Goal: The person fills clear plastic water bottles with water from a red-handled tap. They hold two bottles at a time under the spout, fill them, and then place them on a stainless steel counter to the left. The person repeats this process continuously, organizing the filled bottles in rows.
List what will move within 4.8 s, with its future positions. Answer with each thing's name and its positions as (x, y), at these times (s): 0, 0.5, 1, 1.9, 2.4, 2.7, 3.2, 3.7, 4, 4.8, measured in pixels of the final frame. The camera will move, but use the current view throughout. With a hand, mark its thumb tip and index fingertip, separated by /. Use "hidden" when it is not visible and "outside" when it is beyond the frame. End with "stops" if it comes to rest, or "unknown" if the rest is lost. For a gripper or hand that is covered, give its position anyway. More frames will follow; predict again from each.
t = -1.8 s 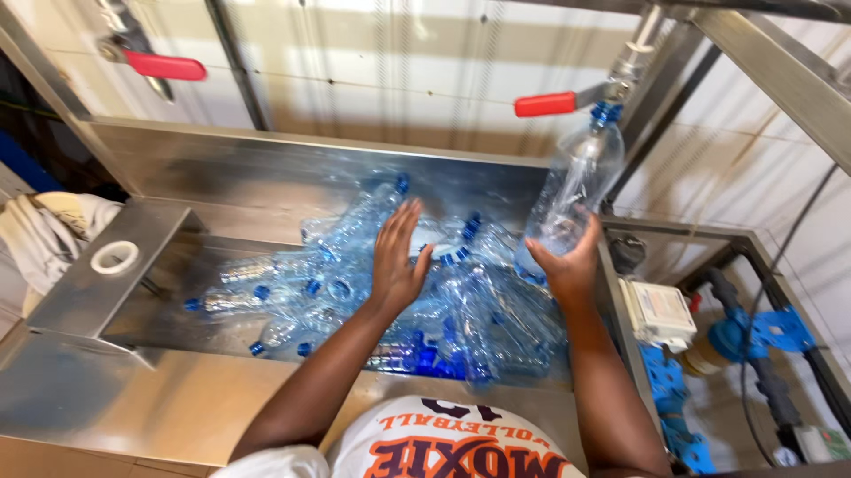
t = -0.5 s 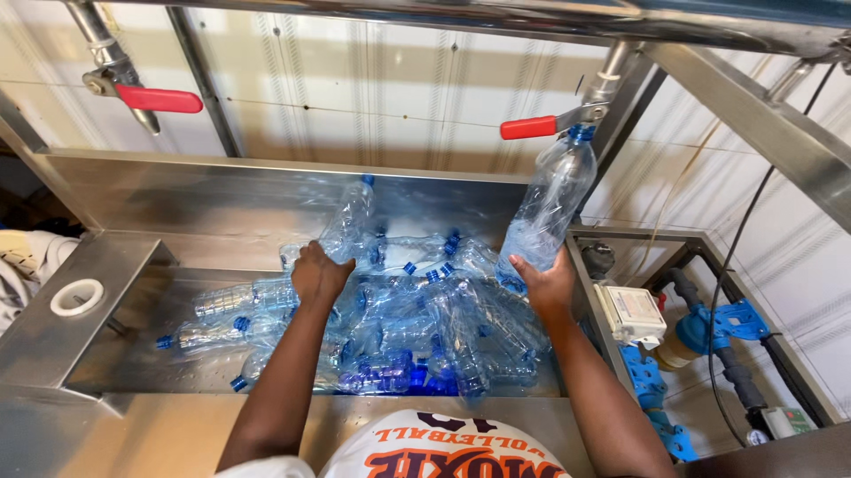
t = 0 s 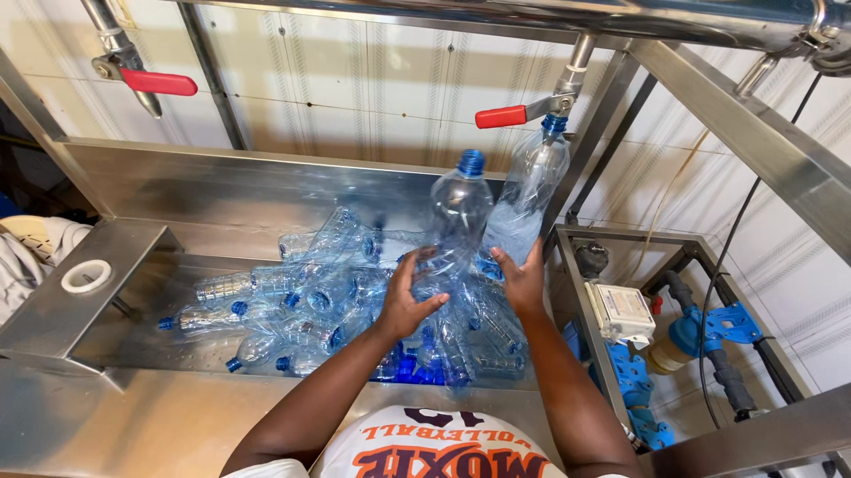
clear plastic bottle with blue neck: (527, 195) (521, 198) (519, 195) (519, 199) (520, 198) (519, 198) (519, 195) (511, 197) (485, 202) (472, 194)
clear plastic bottle with blue neck: (451, 228) (565, 226) (575, 234) (590, 225) (600, 208) (602, 211) (586, 199) (583, 197) (565, 197) (554, 201)
left hand: (456, 296)/(435, 245) (537, 283)/(506, 223) (540, 234)/(502, 185) (550, 213)/(530, 180) (551, 210)/(531, 175) (551, 210)/(529, 178) (552, 205)/(533, 175) (544, 207)/(517, 175) (507, 225)/(481, 186) (494, 214)/(455, 169)
right hand: (492, 247)/(534, 222) (538, 289)/(519, 254) (559, 298)/(534, 232) (547, 281)/(573, 234) (562, 251)/(599, 220) (544, 262)/(600, 227) (544, 247)/(606, 211) (560, 245)/(613, 204) (549, 247)/(597, 200) (532, 246)/(580, 206)

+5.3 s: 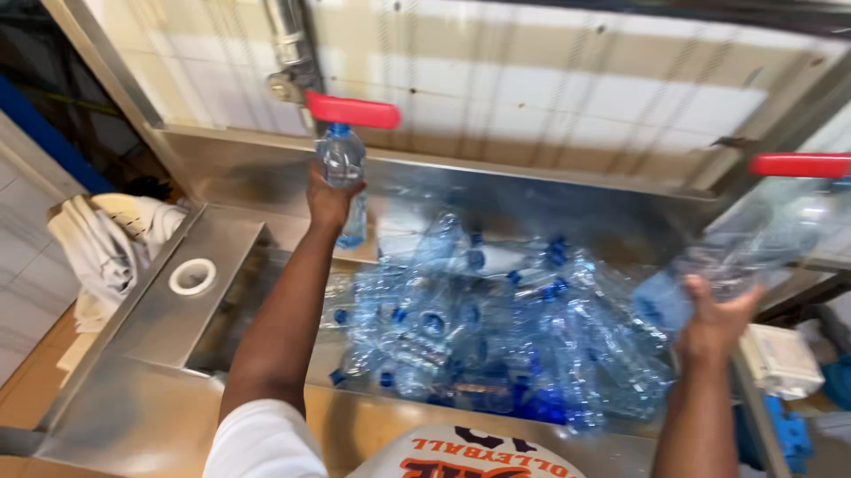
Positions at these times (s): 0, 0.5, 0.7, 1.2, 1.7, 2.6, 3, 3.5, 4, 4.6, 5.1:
clear plastic bottle with blue neck: (343, 179) (282, 186) stops
clear plastic bottle with blue neck: (738, 259) (718, 300) (729, 301) (762, 260) (748, 248) (789, 255) (766, 250) (754, 242) (758, 242) (754, 241) (750, 242)
clear plastic bottle with blue neck: (356, 285) (356, 285) (356, 285) (366, 279) (293, 234) outside (809, 299) (844, 249) (847, 255) (846, 259) (834, 258)
left hand: (378, 177)/(334, 151) (310, 169)/(248, 148) (309, 176)/(245, 143) (365, 304)/(353, 262) (304, 220)/(300, 208) (769, 312)/(727, 237) (835, 278)/(737, 154) (815, 270)/(756, 212) (816, 268)/(751, 209) (815, 264)/(743, 206) (808, 265)/(737, 210)
right hand: (690, 269)/(766, 263) (765, 297)/(745, 265) (777, 295)/(751, 273) (761, 282)/(783, 259) (667, 273)/(737, 261) (804, 391)/(734, 302) (779, 344)/(721, 278) (746, 307)/(815, 268) (739, 303)/(800, 268) (727, 306)/(802, 268) (736, 306)/(822, 260)

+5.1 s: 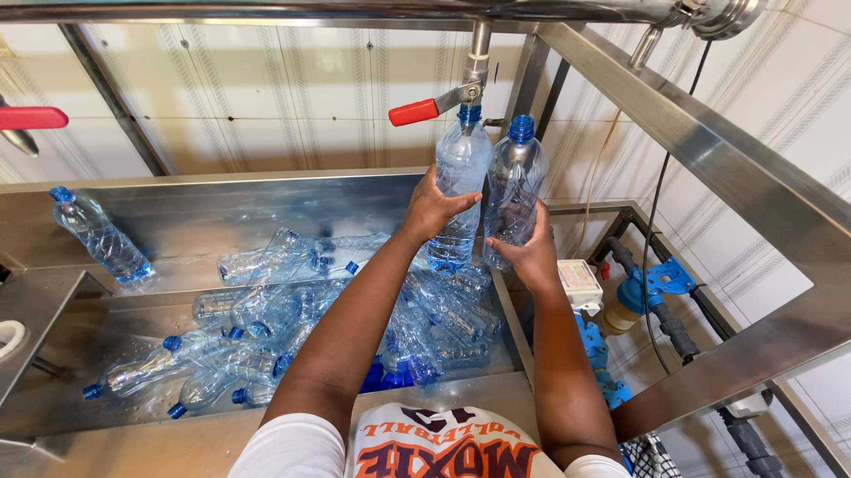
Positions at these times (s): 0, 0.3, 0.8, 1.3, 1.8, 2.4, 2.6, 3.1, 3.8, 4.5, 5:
clear plastic bottle with blue neck: (459, 190) (458, 188) (450, 190) (420, 191) (429, 187) (147, 208) (128, 229) (135, 227) (146, 230) stops
clear plastic bottle with blue neck: (513, 190) (515, 191) (514, 181) (482, 181) (494, 188) (497, 204) (496, 229) (498, 231) (510, 201) (470, 181) (460, 176)
clear plastic bottle with blue neck: (261, 267) (261, 267) (261, 267) (261, 267) (261, 267) (261, 267) (261, 267) (261, 267) (255, 253) (459, 252) (467, 342)
left hand: (492, 197)/(459, 171) (487, 197)/(456, 171) (480, 196)/(448, 169) (450, 214)/(414, 179) (459, 206)/(413, 161) (140, 193)/(109, 182) (160, 208)/(102, 206) (153, 204)/(106, 219) (247, 240)/(221, 245) (376, 224)/(420, 250) (406, 195)/(393, 203)
right hand: (481, 243)/(526, 196) (485, 242)/(530, 195) (499, 230)/(541, 182) (470, 236)/(504, 186) (486, 240)/(520, 191) (465, 228)/(516, 201) (483, 232)/(516, 200) (484, 244)/(513, 204) (476, 234)/(518, 204) (403, 237)/(457, 185) (494, 280)/(468, 177)

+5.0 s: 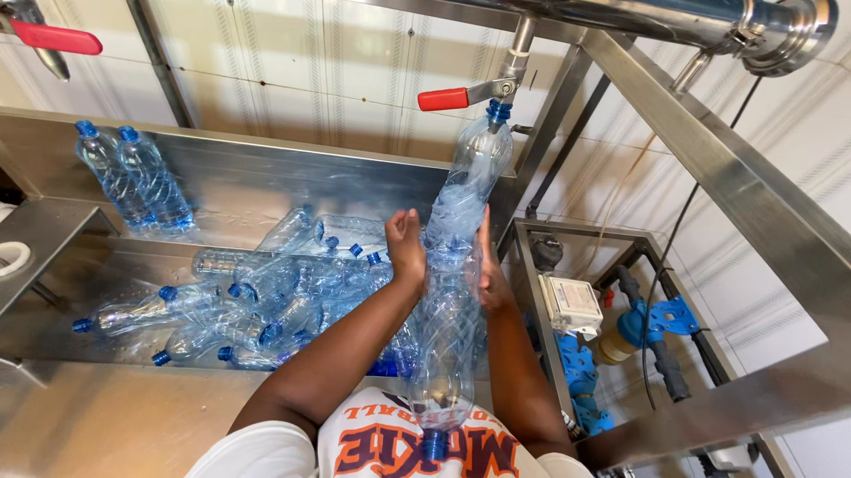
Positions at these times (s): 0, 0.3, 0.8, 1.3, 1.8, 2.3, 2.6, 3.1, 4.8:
clear plastic bottle with blue neck: (468, 182) (475, 180) (485, 175) (490, 179) (484, 185) (479, 184) (484, 178) (477, 185) (201, 167)
clear plastic bottle with blue neck: (447, 348) (453, 349) (418, 337) (413, 348) (535, 250) (530, 196) (535, 196) (534, 207) (520, 213)
left hand: (413, 191)/(399, 198) (498, 219)/(439, 156) (511, 210)/(473, 174) (510, 212)/(477, 177) (516, 206)/(467, 167) (508, 204)/(475, 185) (509, 204)/(468, 177) (507, 196)/(458, 160) (242, 167)/(185, 145)
right hand: (483, 290)/(477, 184) (521, 293)/(481, 189) (460, 337)/(492, 261) (463, 325)/(470, 278) (459, 311)/(505, 261) (468, 264)/(545, 237) (482, 265)/(543, 238) (500, 258)/(565, 221) (523, 255)/(497, 230)

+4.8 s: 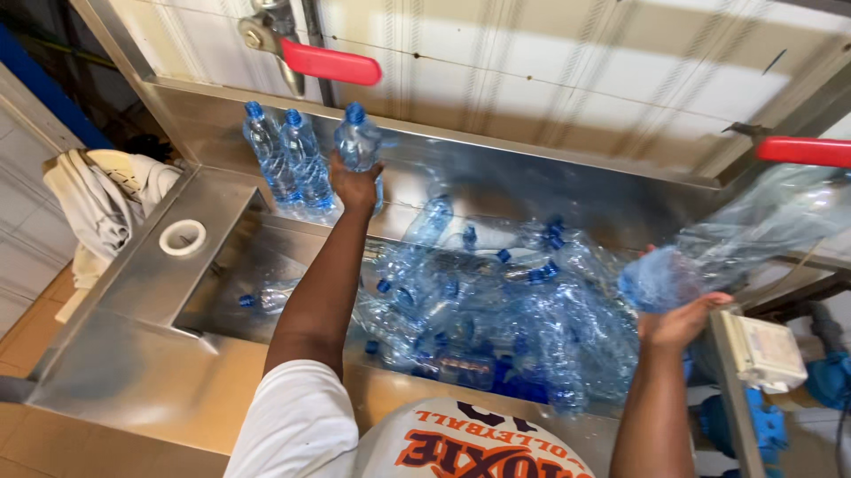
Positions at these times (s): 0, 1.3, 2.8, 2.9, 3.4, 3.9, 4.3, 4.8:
clear plastic bottle with blue neck: (358, 155) (341, 168) stops
clear plastic bottle with blue neck: (418, 240) (423, 212) (780, 318) (789, 326) (806, 266) (805, 261) (808, 259) (800, 263)
left hand: (396, 156)/(342, 129) (435, 235)/(406, 212) (805, 271)/(751, 192) (799, 269)/(742, 197) (800, 260)/(732, 200) (810, 259)/(737, 204) (806, 258)/(736, 200) (794, 256)/(730, 203)
right hand: (735, 301)/(684, 255) (728, 286)/(705, 255) (796, 366)/(712, 314) (827, 379)/(732, 292) (740, 307)/(780, 268) (770, 302)/(794, 270) (691, 310)/(794, 283) (703, 310)/(819, 286)

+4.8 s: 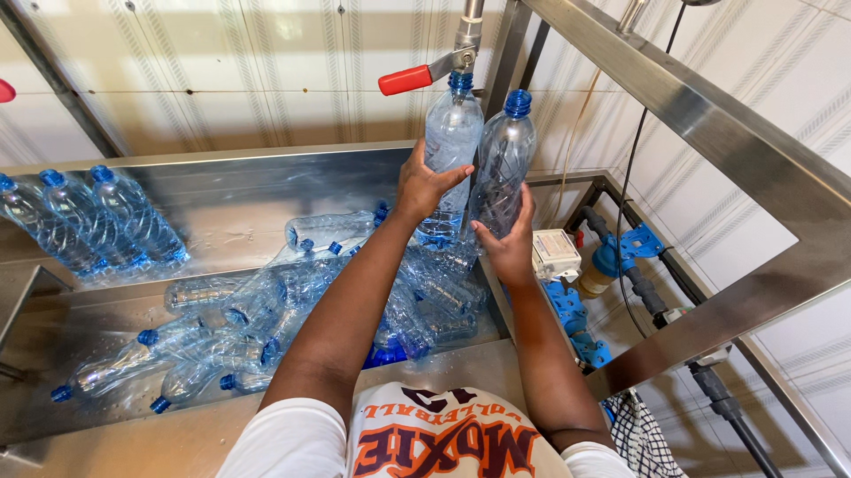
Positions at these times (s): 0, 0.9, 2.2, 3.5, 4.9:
clear plastic bottle with blue neck: (449, 159) (446, 156) (320, 163) (182, 212) (182, 212)
clear plastic bottle with blue neck: (500, 170) (502, 165) (465, 161) (458, 191) (449, 183)
clear plastic bottle with blue neck: (215, 292) (215, 292) (215, 292) (215, 292) (421, 174)
left hand: (482, 164)/(446, 142) (479, 160)/(444, 138) (351, 168)/(291, 135) (191, 241)/(152, 248) (356, 214)/(385, 228)
right hand: (468, 228)/(523, 183) (481, 215)/(528, 165) (433, 198)/(480, 158) (477, 178)/(483, 150) (446, 258)/(469, 162)

